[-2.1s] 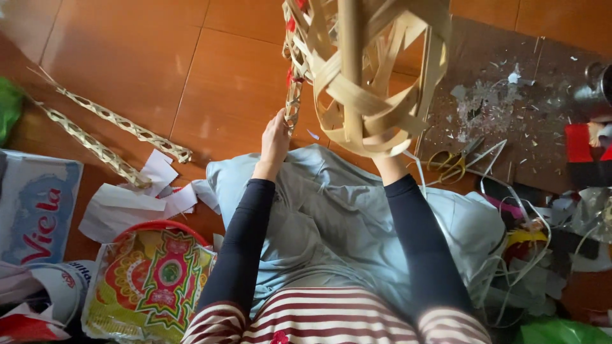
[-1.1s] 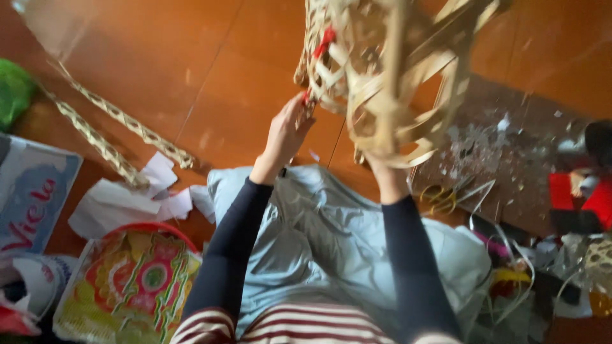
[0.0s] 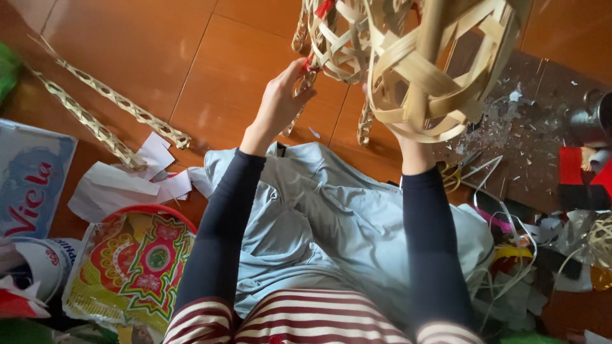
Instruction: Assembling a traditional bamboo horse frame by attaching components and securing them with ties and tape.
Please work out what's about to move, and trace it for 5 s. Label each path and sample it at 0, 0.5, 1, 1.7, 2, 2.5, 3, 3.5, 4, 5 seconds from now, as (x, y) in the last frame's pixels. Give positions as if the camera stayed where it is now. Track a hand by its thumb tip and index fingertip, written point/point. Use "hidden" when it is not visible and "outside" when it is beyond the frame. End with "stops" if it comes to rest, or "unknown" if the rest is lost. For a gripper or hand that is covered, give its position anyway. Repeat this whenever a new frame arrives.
woven bamboo horse frame: (373, 43) (346, 9) (314, 11) (314, 12) (313, 13) (307, 15) (310, 12) (308, 10) (307, 11) (309, 3)
white plastic tie strip: hidden (402, 77) (410, 179) (373, 96) (360, 101) (393, 73) (409, 68) (433, 118) (422, 98) (395, 52)
left hand: (314, 92)/(307, 57) (332, 89)/(332, 68) (355, 64)/(357, 41) (360, 75)/(362, 56) (362, 109)/(361, 103) (368, 59)/(365, 53) (366, 54)/(374, 56) (355, 57)/(370, 42) (356, 57)/(368, 42) (376, 69)/(379, 59)
right hand: (422, 79)/(401, 64) (372, 101)/(404, 67) (348, 104)/(354, 101) (367, 111)/(370, 102) (351, 124)/(354, 112) (407, 86)/(405, 91) (403, 61)/(403, 66) (387, 48)/(389, 50) (368, 50)/(370, 35) (388, 71)/(390, 72)

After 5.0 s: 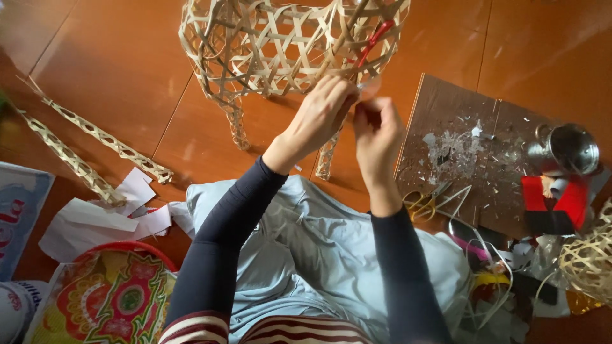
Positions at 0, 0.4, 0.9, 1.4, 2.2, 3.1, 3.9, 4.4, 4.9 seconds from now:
woven bamboo horse frame: (290, 48) (297, 48) (294, 51) (299, 56) (298, 74) (304, 51) (296, 47) (299, 47) (303, 47)
white plastic tie strip: (367, 88) (360, 147) (360, 154) (340, 167) (366, 170) (403, 152) (402, 135) (425, 143) (365, 142)
left hand: (351, 102)/(353, 94) (354, 107)/(355, 100) (353, 106)/(358, 88) (336, 102)/(336, 101) (357, 90)/(356, 83) (357, 110)/(366, 95) (352, 91)/(354, 65) (354, 103)/(352, 88) (359, 94)/(353, 94)
right hand: (362, 103)/(363, 105) (373, 90)/(369, 84) (362, 95)/(358, 80) (378, 96)/(376, 98) (360, 95)/(369, 85) (367, 105)/(370, 88) (356, 92)/(358, 93) (380, 84)/(380, 82) (328, 144)/(339, 115)

